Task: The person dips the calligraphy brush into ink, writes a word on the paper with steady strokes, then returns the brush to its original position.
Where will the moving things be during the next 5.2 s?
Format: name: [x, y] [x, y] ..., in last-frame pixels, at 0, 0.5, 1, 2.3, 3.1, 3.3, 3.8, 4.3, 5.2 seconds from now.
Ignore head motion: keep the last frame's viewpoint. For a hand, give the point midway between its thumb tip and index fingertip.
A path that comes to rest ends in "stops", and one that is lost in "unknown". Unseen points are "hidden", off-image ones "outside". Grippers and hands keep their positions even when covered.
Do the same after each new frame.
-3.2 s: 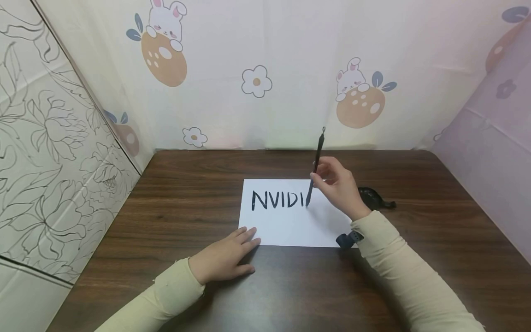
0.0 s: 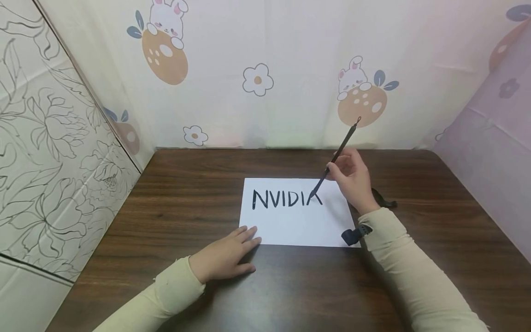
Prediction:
dark calligraphy brush: [335, 158] [335, 158] [339, 159] [376, 144] [406, 140] [408, 143] [401, 158] [393, 167] hidden
right hand: [340, 160] [340, 162] [344, 161] [382, 141] [417, 131] [420, 134] [413, 149] [404, 160] unknown

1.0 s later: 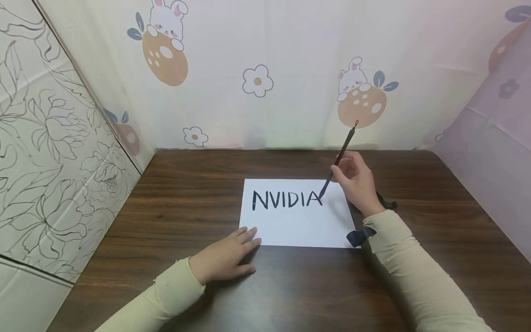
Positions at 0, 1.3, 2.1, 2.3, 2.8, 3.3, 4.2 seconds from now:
dark calligraphy brush: [339, 160] [375, 145] [406, 141] [408, 144] [401, 158] [392, 168] hidden
right hand: [343, 162] [381, 142] [417, 131] [420, 135] [413, 150] [404, 161] unknown

